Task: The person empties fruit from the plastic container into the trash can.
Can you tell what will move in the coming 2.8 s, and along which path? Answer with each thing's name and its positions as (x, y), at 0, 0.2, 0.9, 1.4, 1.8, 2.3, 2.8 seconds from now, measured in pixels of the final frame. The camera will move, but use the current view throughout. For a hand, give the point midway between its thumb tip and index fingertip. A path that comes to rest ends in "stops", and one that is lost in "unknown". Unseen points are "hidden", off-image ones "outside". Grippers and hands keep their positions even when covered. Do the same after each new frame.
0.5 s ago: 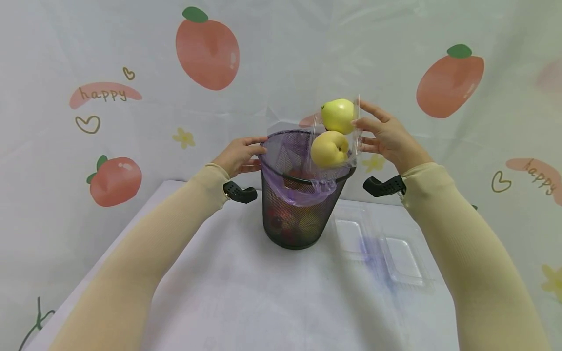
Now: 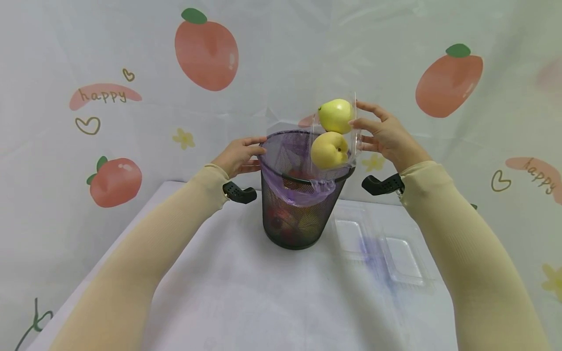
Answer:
clear plastic container: (335, 137) (334, 138) (330, 137) (329, 136) (329, 136) (331, 133) (340, 126)
yellow-green pear: (335, 115) (335, 114) (329, 115) (327, 115) (326, 115) (289, 142) hidden
small red cherry: hidden hidden hidden hidden hidden (331, 127) (323, 156)

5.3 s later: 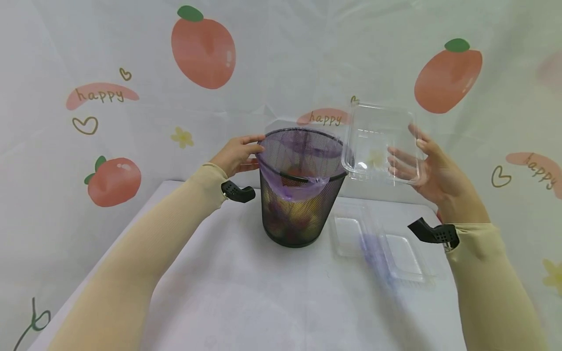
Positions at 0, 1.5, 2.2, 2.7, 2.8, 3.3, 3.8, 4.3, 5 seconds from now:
clear plastic container: (382, 143) (385, 215) (362, 261) (338, 281) (335, 283) (319, 298) (309, 296) (312, 291) (313, 293)
right hand: (412, 129) (411, 200) (382, 239) (358, 256) (353, 260) (334, 270) stops

